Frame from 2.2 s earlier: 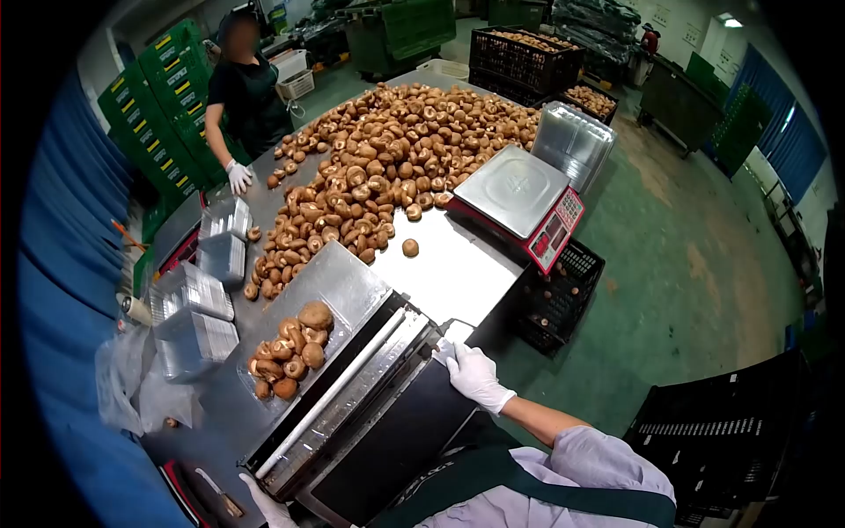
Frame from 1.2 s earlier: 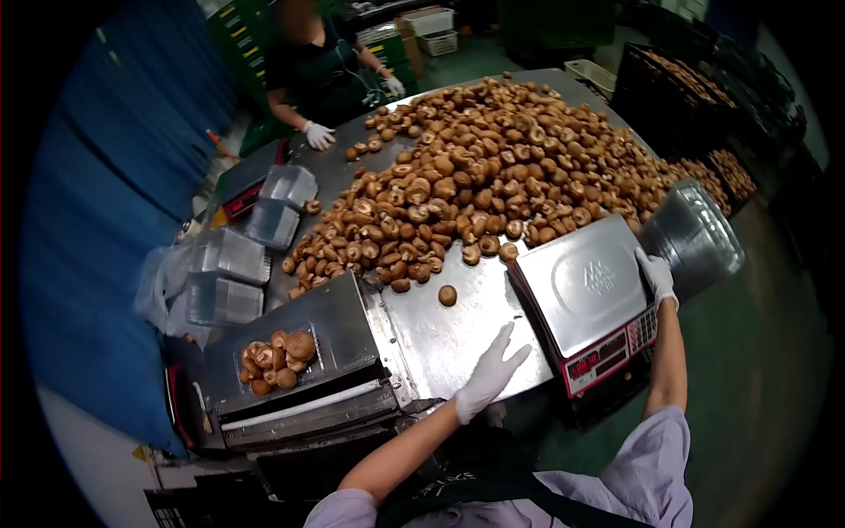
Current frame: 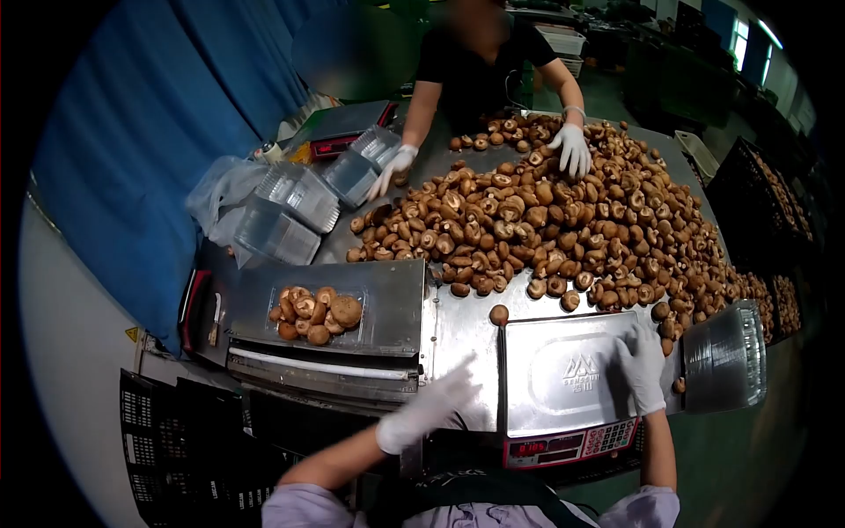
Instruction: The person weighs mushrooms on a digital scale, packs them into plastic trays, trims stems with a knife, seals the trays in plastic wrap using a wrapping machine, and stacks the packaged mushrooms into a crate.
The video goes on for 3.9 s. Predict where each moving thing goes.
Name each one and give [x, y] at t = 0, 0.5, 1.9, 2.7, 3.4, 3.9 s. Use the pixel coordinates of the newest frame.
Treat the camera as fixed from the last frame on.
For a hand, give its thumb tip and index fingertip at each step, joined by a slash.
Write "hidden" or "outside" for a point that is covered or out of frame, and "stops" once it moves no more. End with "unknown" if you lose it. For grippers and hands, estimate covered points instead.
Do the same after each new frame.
handful of loose mushrooms: [475, 271] [456, 255] [551, 236] [510, 270] stops
left hand: [480, 389]/[471, 356] [354, 247]/[351, 252] [549, 218]/[543, 228] [207, 308]/[218, 306] [274, 312]/[276, 288] [273, 323]/[274, 294]
right hand: [618, 342]/[635, 323] [452, 293]/[446, 278] [564, 227]/[563, 211] [529, 311]/[527, 298] [318, 345]/[311, 318] [326, 357]/[324, 339]

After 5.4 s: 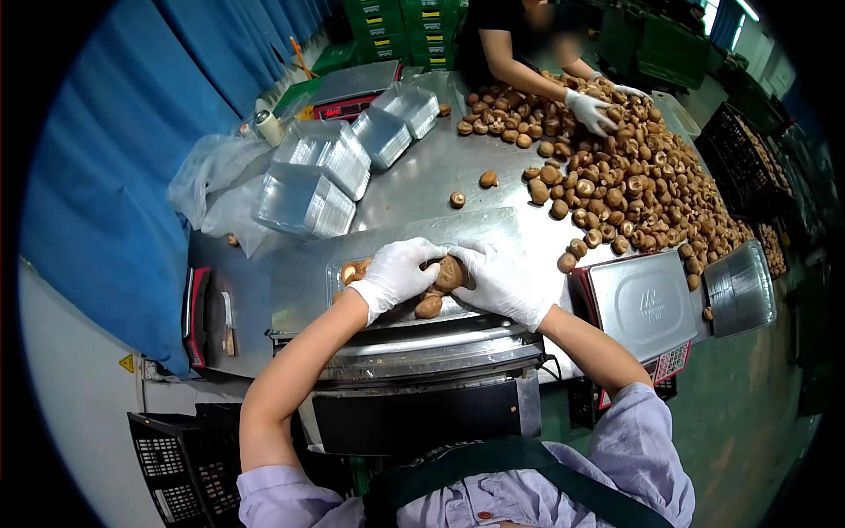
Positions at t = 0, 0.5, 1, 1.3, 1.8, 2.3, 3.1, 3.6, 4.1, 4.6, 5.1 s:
large brown mushroom: [448, 273] [448, 272] [449, 272] [446, 273] [446, 273] [480, 255] [663, 407] hidden hidden hidden hidden
left hand: [442, 275]/[443, 252] [439, 273]/[445, 253] [440, 266]/[441, 252] [439, 262]/[437, 253] [434, 258]/[435, 252] [439, 283]/[437, 251] [423, 284]/[430, 261] [424, 285]/[434, 258] [430, 287]/[435, 258] stops
right hand: [458, 287]/[455, 250] [458, 290]/[455, 250] [458, 290]/[454, 251] [457, 290]/[453, 252] [454, 291]/[450, 253] [471, 283]/[476, 239] [673, 419]/[663, 406] [701, 360]/[705, 356] [636, 222]/[637, 214] [612, 195]/[615, 188] [598, 209]/[598, 196]

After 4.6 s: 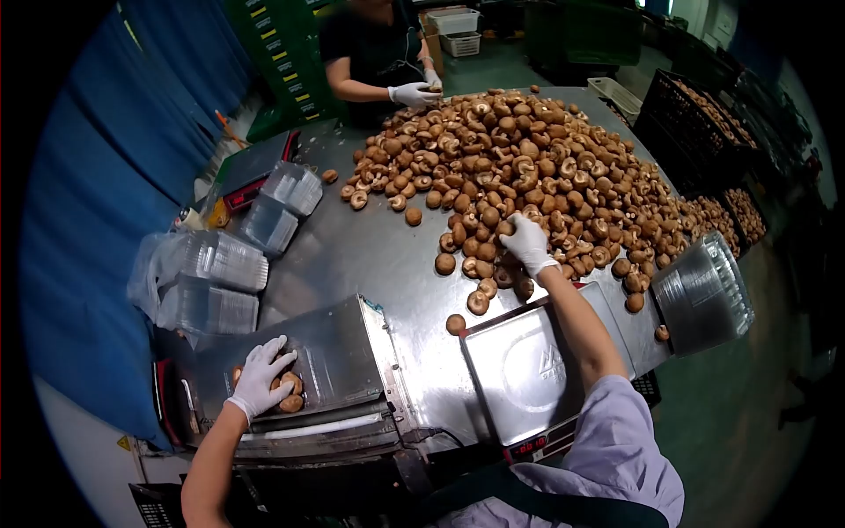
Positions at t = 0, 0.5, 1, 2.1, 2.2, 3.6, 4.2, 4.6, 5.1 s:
pair of brown mushrooms: [507, 228] [488, 244] [429, 274] [411, 350] [342, 354] [292, 368] [292, 372] stops
left hand: [290, 387]/[292, 357] [289, 385]/[292, 354] [290, 383]/[292, 355] [292, 384]/[292, 354] [292, 383]/[291, 350] [230, 387]/[233, 370] [220, 397]/[222, 381] [225, 397]/[230, 383] [224, 449]/[235, 445]
right hand: [504, 233]/[509, 222] [486, 256]/[486, 239] [416, 288]/[419, 273] [393, 373]/[402, 350] [322, 372]/[340, 346] [304, 393]/[307, 367] [309, 374]/[322, 355] [304, 381]/[313, 378] [347, 440]/[327, 431]

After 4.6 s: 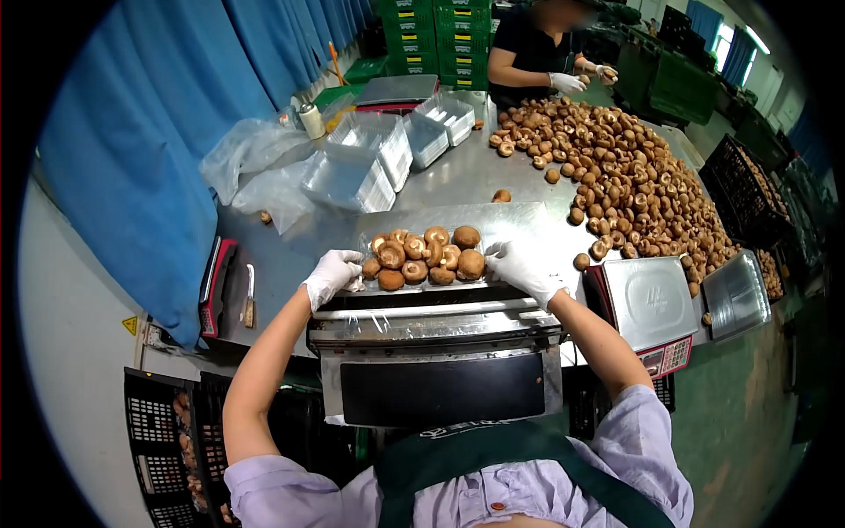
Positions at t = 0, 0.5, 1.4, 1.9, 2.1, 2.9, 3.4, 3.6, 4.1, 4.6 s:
sheet of clear plastic wrap: hidden [427, 325] [412, 179] [423, 234] [422, 232] [423, 239] [423, 237] [421, 237] [423, 241] [422, 246]
left hand: [359, 267]/[362, 258] [334, 328]/[354, 324] [294, 178]/[297, 172] [356, 229]/[362, 218] [355, 227]/[358, 211] [352, 231]/[354, 228] [364, 209]/[369, 201] [355, 213]/[356, 208] [360, 221]/[356, 222] [348, 201]/[333, 195]
right hand: [489, 257]/[488, 260] [522, 318]/[502, 308] [537, 156]/[534, 141] [486, 219]/[490, 238] stops

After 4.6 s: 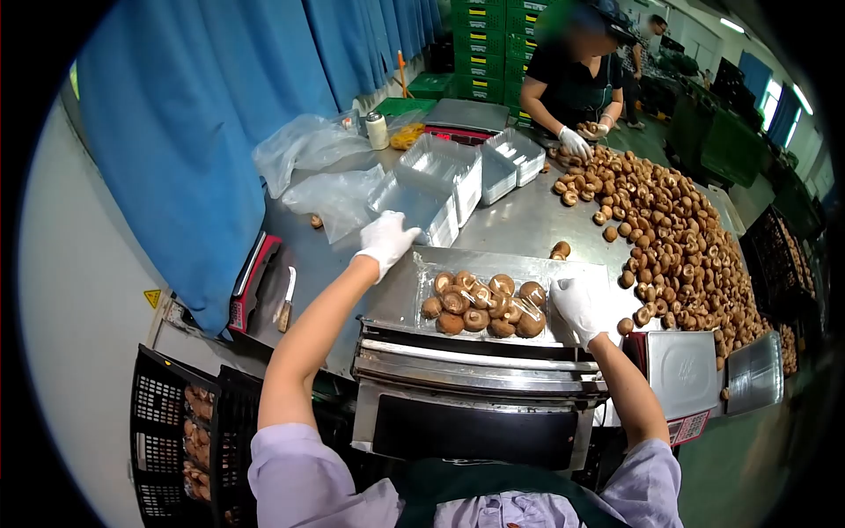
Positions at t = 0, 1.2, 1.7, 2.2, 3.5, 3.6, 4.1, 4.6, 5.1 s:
clear tray filled with mushrooms: [483, 304] [483, 304] [483, 303] [491, 325] [489, 471] [490, 492] [490, 504] [489, 491] [404, 473]
pair of brown mushrooms: [531, 309] [531, 309] [530, 307] [548, 332] [556, 470] [563, 488] [535, 479] [496, 464] [444, 439]
sheet of clear plastic wrap: [483, 290] [485, 293] [484, 294] [494, 318] [490, 452] [491, 473] [481, 494] [487, 486] [391, 477]
stack of clear plastic trays: [412, 210] [392, 189] [395, 199] stops
left hand: [418, 232]/[401, 222] [423, 227]/[419, 206] [426, 281]/[423, 282] [420, 304]/[416, 319] [447, 475]/[455, 463] [460, 486]/[469, 475] [470, 506]/[483, 498] [447, 469]/[454, 447] [354, 478]/[366, 471]
right hand: [550, 279]/[556, 297] [550, 279]/[554, 296] [553, 290]/[559, 288] [567, 322]/[564, 332] [515, 471]/[512, 461] [507, 473]/[501, 472] [547, 498]/[495, 517] [471, 474]/[477, 495] [474, 419]/[467, 422]

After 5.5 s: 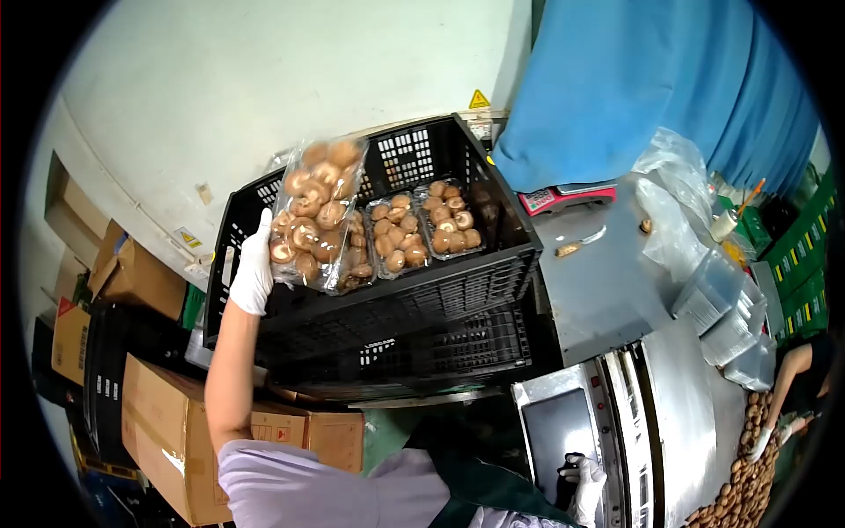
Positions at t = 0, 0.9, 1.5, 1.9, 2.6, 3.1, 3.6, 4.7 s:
clear tray filled with mushrooms: [317, 214] [295, 268] hidden hidden hidden hidden hidden hidden
sheet of clear plastic wrap: [317, 214] [295, 268] hidden hidden hidden hidden hidden hidden
left hand: [266, 213]/[290, 222] [279, 256]/[279, 273] [613, 323]/[623, 310] outside outside outside outside [664, 509]/[658, 502]
right hand: [584, 457]/[571, 460] [582, 440]/[568, 447] [616, 519]/[618, 510] unknown

